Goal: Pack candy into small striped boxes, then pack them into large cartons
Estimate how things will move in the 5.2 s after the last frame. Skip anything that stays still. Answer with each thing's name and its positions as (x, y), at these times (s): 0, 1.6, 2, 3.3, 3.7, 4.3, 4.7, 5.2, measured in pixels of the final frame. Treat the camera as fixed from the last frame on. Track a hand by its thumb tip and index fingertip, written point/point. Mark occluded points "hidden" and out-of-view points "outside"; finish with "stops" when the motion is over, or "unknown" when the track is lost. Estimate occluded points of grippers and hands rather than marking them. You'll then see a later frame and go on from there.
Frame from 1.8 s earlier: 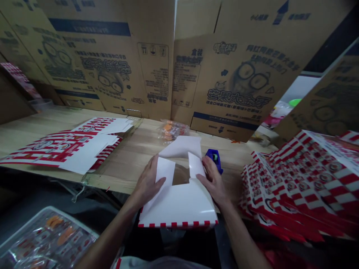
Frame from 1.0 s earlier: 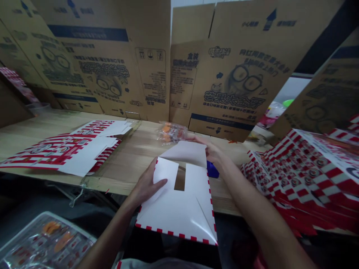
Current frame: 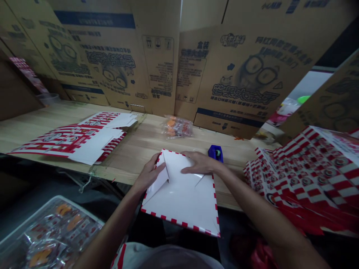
red-and-white striped display box with lid: (181, 191) (193, 134) (182, 138) stops
stack of small striped candy boxes: (323, 161) (323, 161) (323, 161) outside outside (175, 172) (176, 175) (177, 177)
left hand: (165, 163)/(164, 154) (75, 112)/(107, 91) (152, 161)/(149, 153) outside/(339, 143) (282, 195)/(258, 163) (158, 185)/(157, 155) (161, 184)/(155, 156) (162, 187)/(158, 160)
right hand: (182, 173)/(178, 156) (283, 141)/(319, 64) (186, 186)/(182, 178) outside outside (196, 198)/(199, 167) (191, 197)/(191, 171) (189, 196)/(189, 174)

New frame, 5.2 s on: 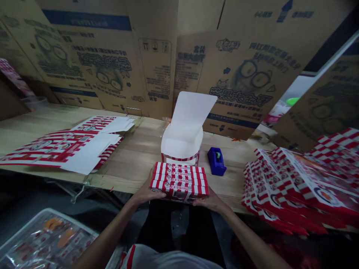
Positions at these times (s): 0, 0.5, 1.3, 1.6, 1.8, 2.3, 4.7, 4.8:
stack of small striped candy boxes: (179, 182) (180, 184) (177, 188) (178, 136) (175, 111) (179, 134) (185, 150) (185, 151)
left hand: (165, 195)/(159, 166) (165, 192)/(159, 165) (157, 188)/(154, 163) (162, 163)/(156, 145) (169, 158)/(165, 139) (168, 153)/(160, 137) (169, 174)/(176, 178) (167, 172)/(176, 177)
right hand: (194, 203)/(192, 179) (197, 200)/(192, 162) (192, 199)/(183, 170) (207, 157)/(206, 124) (193, 132)/(199, 105) (194, 140)/(193, 122) (176, 136)/(181, 142) (175, 139)/(179, 145)

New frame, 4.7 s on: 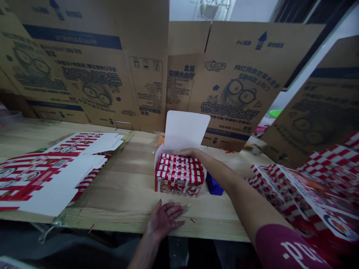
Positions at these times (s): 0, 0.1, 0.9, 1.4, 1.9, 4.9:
stack of small striped candy boxes: (314, 205) (314, 205) (314, 205) (314, 205) (315, 210) (185, 218)
left hand: (163, 199)/(172, 204) (161, 197)/(172, 203) (160, 199)/(169, 201) (195, 203)/(201, 209) (280, 165)/(275, 170) (170, 232)/(159, 194)
right hand: (170, 154)/(175, 160) (169, 158)/(174, 163) (167, 164)/(174, 168) (224, 199)/(217, 192) outside (208, 255)/(199, 210)

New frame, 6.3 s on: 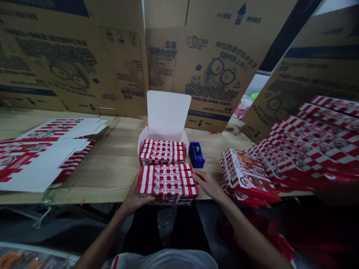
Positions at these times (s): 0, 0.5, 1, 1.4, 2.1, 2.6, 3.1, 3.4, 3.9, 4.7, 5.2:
stack of small striped candy boxes: (168, 183) (167, 183) (162, 184) (163, 184) (162, 195) (157, 105) (163, 128) (161, 127) (159, 128) (162, 128) (157, 127)
left hand: (154, 195)/(144, 169) (154, 196)/(144, 168) (155, 196)/(144, 168) (154, 196)/(144, 169) (151, 204)/(138, 174) (170, 151)/(164, 143) (173, 154)/(163, 146) (173, 155)/(163, 146) (173, 155)/(164, 147) stops
right hand: (192, 173)/(193, 181) (196, 192)/(193, 173) (179, 201)/(167, 167) (178, 195)/(164, 166) (180, 207)/(164, 170) (178, 126)/(181, 90) (174, 127)/(164, 117) (172, 127)/(162, 117) (172, 128)/(161, 115) (176, 129)/(165, 117) (175, 127)/(162, 116)

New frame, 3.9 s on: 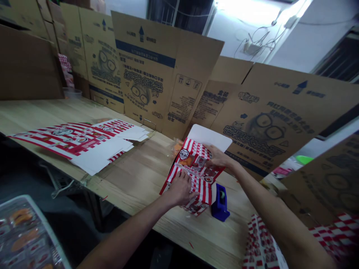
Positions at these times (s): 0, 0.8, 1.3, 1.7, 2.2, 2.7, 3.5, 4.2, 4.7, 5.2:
red-and-white striped display box with lid: (191, 188) (191, 188) (191, 188) (191, 188) (191, 188) (191, 188) (191, 188) (197, 191) (194, 192) (196, 194)
stack of small striped candy boxes: (190, 186) (192, 187) (192, 188) (191, 189) (191, 190) (192, 189) (192, 194) (192, 194) (192, 194) hidden
stack of small striped candy boxes: (197, 161) (200, 162) (198, 160) (200, 162) (198, 162) (196, 162) (195, 172) (195, 177) (195, 177) hidden
left hand: (200, 192)/(190, 178) (200, 194)/(191, 180) (200, 196)/(192, 181) (200, 196)/(191, 182) (199, 197)/(190, 183) (200, 197)/(190, 183) (167, 159)/(169, 159) (177, 165)/(181, 166) (177, 173)/(175, 156) (177, 168)/(176, 166)
right hand: (206, 164)/(199, 147) (210, 167)/(201, 150) (212, 166)/(201, 149) (207, 164)/(199, 149) (207, 165)/(199, 150) (204, 167)/(197, 151) (182, 174)/(187, 163) (215, 183)/(207, 172) (207, 185)/(211, 168) (208, 184)/(202, 180)

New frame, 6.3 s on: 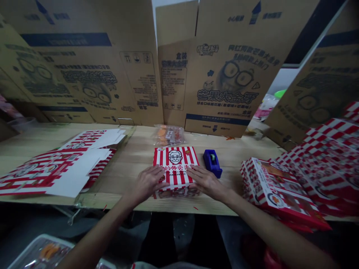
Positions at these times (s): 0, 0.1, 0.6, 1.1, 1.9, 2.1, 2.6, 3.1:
left hand: (166, 182)/(166, 172) (166, 181)/(164, 172) (166, 188)/(165, 174) (168, 181)/(166, 173) (176, 188)/(179, 175) (178, 190)/(179, 176) (198, 182)/(203, 179) (177, 187)/(182, 177)
right hand: (190, 186)/(185, 173) (191, 185)/(186, 174) (191, 185)/(186, 176) (193, 174)/(186, 171) (195, 187)/(190, 176) (199, 187)/(197, 171) (198, 186)/(206, 167) (199, 188)/(196, 178)

